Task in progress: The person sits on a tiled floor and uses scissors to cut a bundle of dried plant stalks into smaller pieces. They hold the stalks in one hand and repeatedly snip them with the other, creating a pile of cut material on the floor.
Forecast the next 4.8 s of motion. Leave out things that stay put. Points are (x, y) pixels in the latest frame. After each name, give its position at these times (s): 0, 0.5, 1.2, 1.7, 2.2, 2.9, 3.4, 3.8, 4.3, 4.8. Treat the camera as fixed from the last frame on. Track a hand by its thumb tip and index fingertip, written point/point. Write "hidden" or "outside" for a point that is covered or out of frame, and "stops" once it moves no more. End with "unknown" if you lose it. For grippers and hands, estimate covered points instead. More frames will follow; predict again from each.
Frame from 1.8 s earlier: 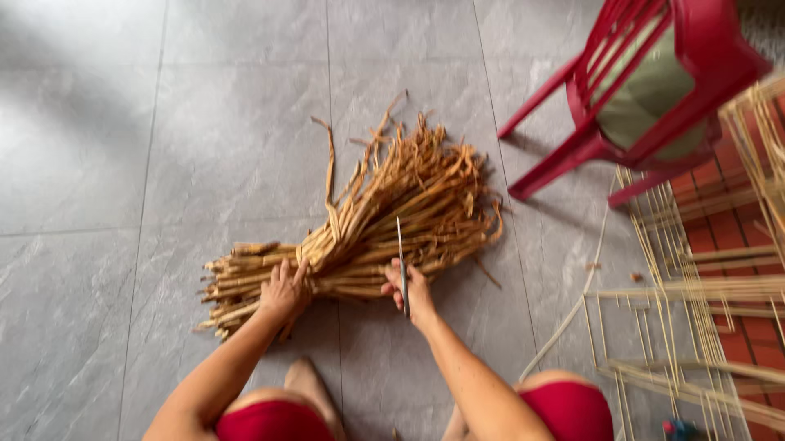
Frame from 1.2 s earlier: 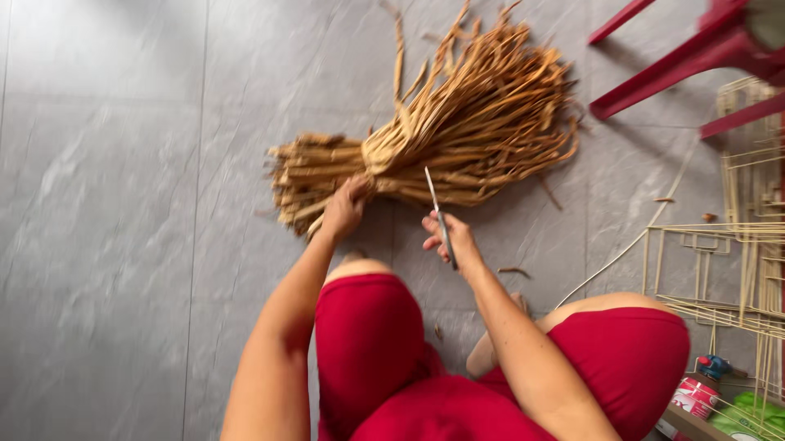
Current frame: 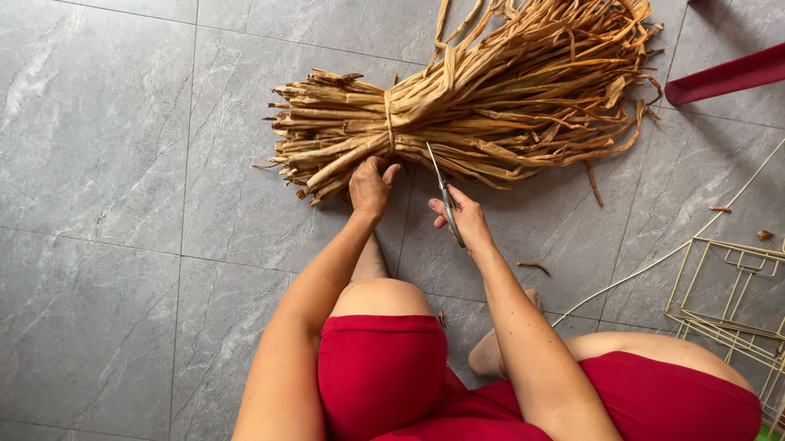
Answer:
large metal scissors: (445, 195) (444, 180) (451, 183) (459, 180) (457, 183) (439, 179) (451, 190) (459, 205) (494, 215) (482, 221)
large bundle of dried stalks: (456, 104) (457, 93) (454, 95) (457, 106) (477, 102) (444, 113) (432, 104) (426, 112) stops
left hand: (397, 165)/(379, 163) (386, 140)/(367, 139) (373, 138)/(366, 132) (375, 159)/(370, 156) (342, 119)/(368, 111) (377, 171)/(352, 128) (362, 143)/(350, 104) (344, 132)/(338, 112) (393, 174)/(372, 136) (393, 185)/(385, 164)
right hand: (430, 202)/(444, 184) (429, 193)/(444, 170) (438, 189)/(446, 170) (446, 186)/(452, 169) (442, 191)/(453, 175) (428, 188)/(442, 165) (437, 194)/(446, 179) (445, 213)/(461, 194) (478, 217)/(495, 213) (471, 229)/(491, 215)

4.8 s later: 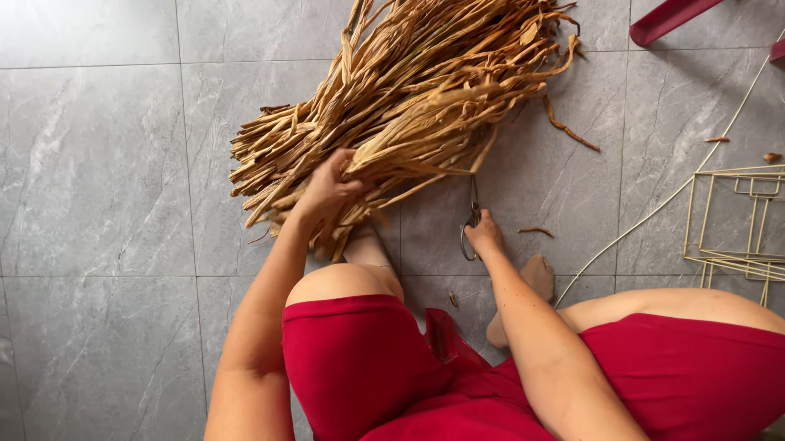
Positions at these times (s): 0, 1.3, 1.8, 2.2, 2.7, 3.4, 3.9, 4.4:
large metal scissors: (473, 217) (477, 211) (619, 120) (469, 223) (513, 205) (546, 213) outside outside
handful of dried stalks: (392, 145) (380, 148) (442, 108) (399, 117) (410, 136) (490, 204) (496, 246) (514, 248)
left hand: (363, 192)/(354, 173) (403, 166)/(424, 75) (401, 193)/(416, 175) (408, 110)/(409, 68) (408, 131)/(431, 109) (468, 188)/(452, 146) (532, 249)/(534, 242) (551, 246)/(561, 236)
right hand: (463, 226)/(482, 209) (473, 225)/(475, 211) (596, 103)/(602, 87) (459, 238)/(438, 225) (482, 237)/(480, 206) (515, 258)/(516, 210) outside (711, 225)/(711, 192)

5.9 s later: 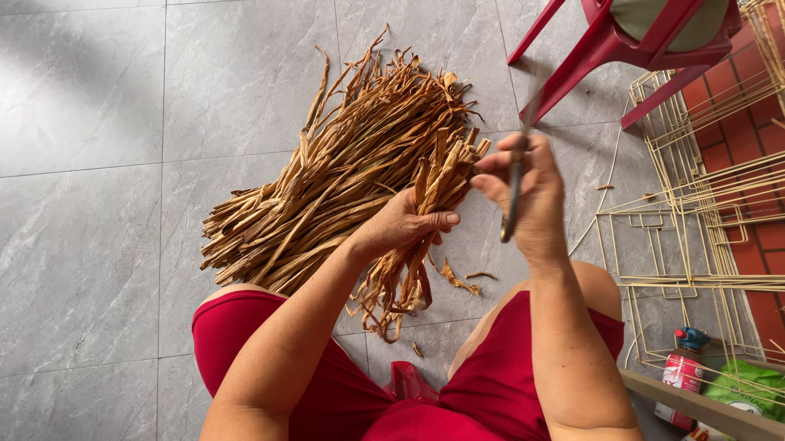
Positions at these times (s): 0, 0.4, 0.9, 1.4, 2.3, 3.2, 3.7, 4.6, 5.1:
large metal scissors: (519, 157) (567, 136) (504, 178) (557, 166) (542, 179) (522, 180) (519, 158) (536, 137) (574, 163)
handful of dried stalks: (423, 214) (409, 200) (397, 189) (408, 197) (419, 225) (412, 217) (408, 224) (462, 207) (451, 183)
left hand: (458, 217)/(463, 199) (435, 197)/(437, 184) (425, 179)/(423, 166) (439, 199)/(439, 187) (448, 242)/(451, 231) (440, 217)/(439, 209) (449, 224)/(448, 209) (447, 231)/(444, 166) (433, 170)/(474, 176)
right hand: (473, 178)/(497, 149) (517, 158)/(544, 137) (478, 210)/(490, 178) (523, 189)/(531, 176) (527, 209)/(528, 166) (501, 211)/(509, 174) (476, 183)/(500, 158) (488, 177)/(508, 152) (502, 175)/(546, 156)

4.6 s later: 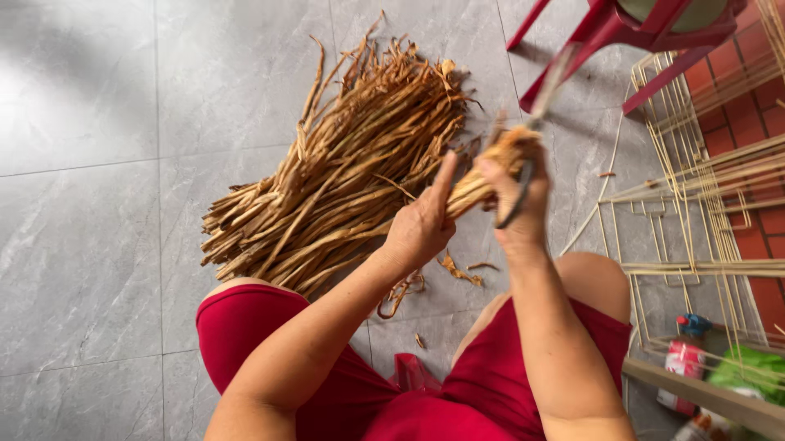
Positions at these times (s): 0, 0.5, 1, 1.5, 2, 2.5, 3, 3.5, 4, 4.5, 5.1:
large metal scissors: (535, 126) (573, 152) (543, 157) (572, 183) (445, 166) (503, 137) (539, 133) (467, 207) (500, 196) (496, 192) (506, 192)
handful of dried stalks: (460, 198) (448, 175) (348, 145) (345, 153) (404, 199) (407, 198) (397, 177) (383, 164) (404, 170) (412, 175) (409, 169)
left hand: (446, 223)/(441, 157) (431, 162)/(472, 167) (260, 79)/(263, 60) (276, 73)/(291, 60) (437, 206)/(434, 198) (448, 203)/(458, 189) (424, 168)/(421, 160) (419, 160)/(409, 153) (443, 188)/(441, 179) (443, 199)/(444, 177) (432, 192)/(431, 172)
right hand: (486, 167)/(506, 142) (500, 166)/(544, 145) (486, 197)/(497, 171) (548, 159)/(566, 155) (435, 185)/(454, 154) (471, 160)/(500, 132) (495, 154)/(529, 128) (445, 225)/(452, 199) (472, 226)/(486, 193) (473, 221)/(481, 193) (484, 219)/(491, 202)

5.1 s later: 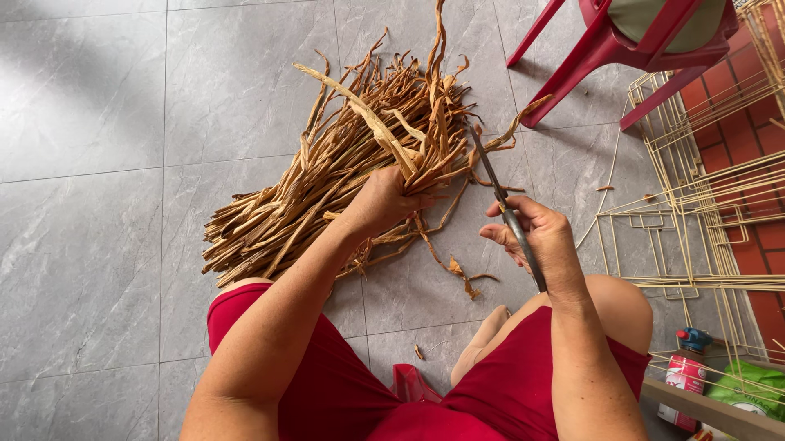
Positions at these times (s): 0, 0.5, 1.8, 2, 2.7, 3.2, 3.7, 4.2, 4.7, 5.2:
large metal scissors: (504, 205) (491, 216) (486, 213) (487, 214) (481, 223) (479, 223) (504, 218) (524, 200) (533, 208) (516, 206)
handful of dried stalks: (410, 181) (402, 176) (401, 175) (404, 173) (402, 176) (403, 176) (404, 179) (406, 203) (385, 189) (373, 192)
left hand: (431, 205)/(431, 185) (421, 187)/(414, 172) (423, 167)/(428, 175) (428, 173)/(433, 177) (430, 180)/(431, 168) (426, 180)/(431, 172) (429, 187)/(437, 169) (430, 221)/(419, 212) (410, 200)/(426, 172) (397, 203)/(416, 175)
right hand: (483, 231)/(489, 214) (470, 244)/(495, 214) (468, 247)/(484, 220) (468, 244)/(487, 216) (462, 254)/(476, 229) (461, 254)/(475, 231) (476, 231)/(486, 212) (505, 226)/(504, 203) (518, 238)/(508, 218) (504, 219)/(496, 214)

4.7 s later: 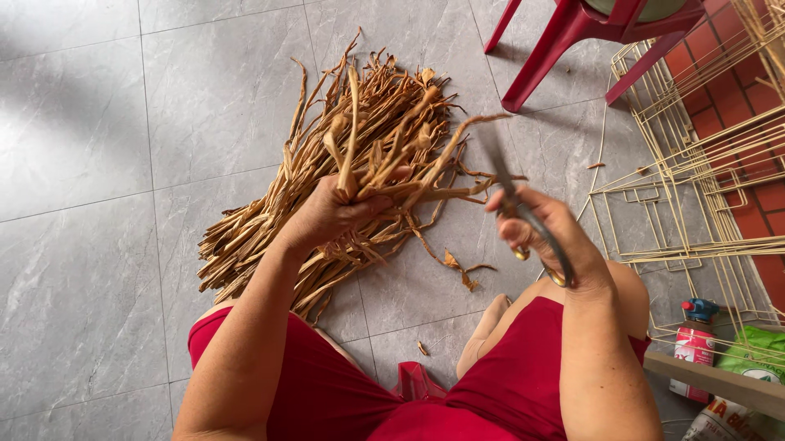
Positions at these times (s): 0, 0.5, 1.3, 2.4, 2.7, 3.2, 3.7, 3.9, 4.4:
large metal scissors: (513, 198) (497, 197) (491, 205) (457, 209) (474, 197) (425, 225) (411, 233) stops
handful of dried stalks: (362, 194) (349, 198) (308, 170) (327, 181) (313, 171) (311, 180) (322, 195) (327, 208) (320, 206)
left hand: (389, 201)/(403, 171) (375, 207)/(391, 176) (334, 163)/(345, 142) (360, 182)/(359, 133) (341, 173)/(342, 143) (329, 183)/(339, 157) (342, 206)/(353, 176) (347, 223)/(365, 190) (331, 221)/(350, 180)
right hand: (500, 231)/(490, 210) (486, 211)/(480, 206) (480, 227)/(472, 214) (447, 222)/(439, 219) (466, 211)/(456, 212) (419, 239)/(410, 234) (418, 239)/(401, 242) (414, 225)/(394, 234) (423, 225)/(399, 240)

